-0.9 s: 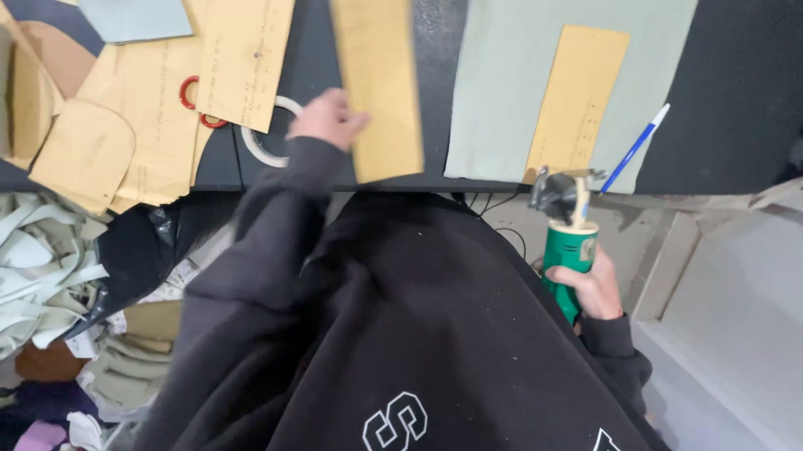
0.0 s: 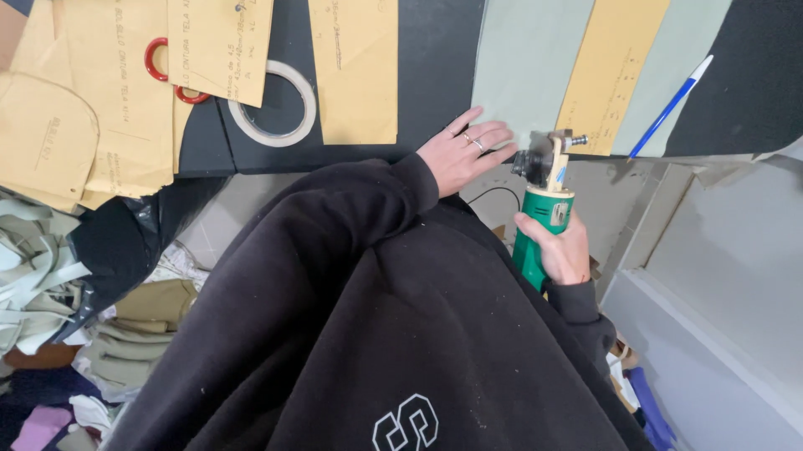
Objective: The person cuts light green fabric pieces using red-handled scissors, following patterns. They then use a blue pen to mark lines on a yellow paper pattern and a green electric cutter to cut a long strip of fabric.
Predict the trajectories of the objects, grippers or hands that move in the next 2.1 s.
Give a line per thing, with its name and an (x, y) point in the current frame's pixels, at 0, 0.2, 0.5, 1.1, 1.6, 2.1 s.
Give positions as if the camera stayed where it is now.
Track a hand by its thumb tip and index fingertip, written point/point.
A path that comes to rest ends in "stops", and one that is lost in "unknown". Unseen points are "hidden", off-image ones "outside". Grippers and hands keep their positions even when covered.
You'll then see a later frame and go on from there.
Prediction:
green electric fabric cutter: (543, 209) (549, 202) (557, 183) (571, 127) (596, 71) (644, 46)
left hand: (478, 163)/(513, 145) (479, 162)/(515, 145) (479, 163)/(514, 146) (480, 162)/(513, 151) (484, 161)/(511, 152) (478, 162)/(495, 149)
right hand: (521, 219)/(535, 207) (525, 211)/(538, 202) (533, 190)/(546, 180) (548, 135)/(557, 128) (572, 73)/(578, 72) (623, 64)/(632, 41)

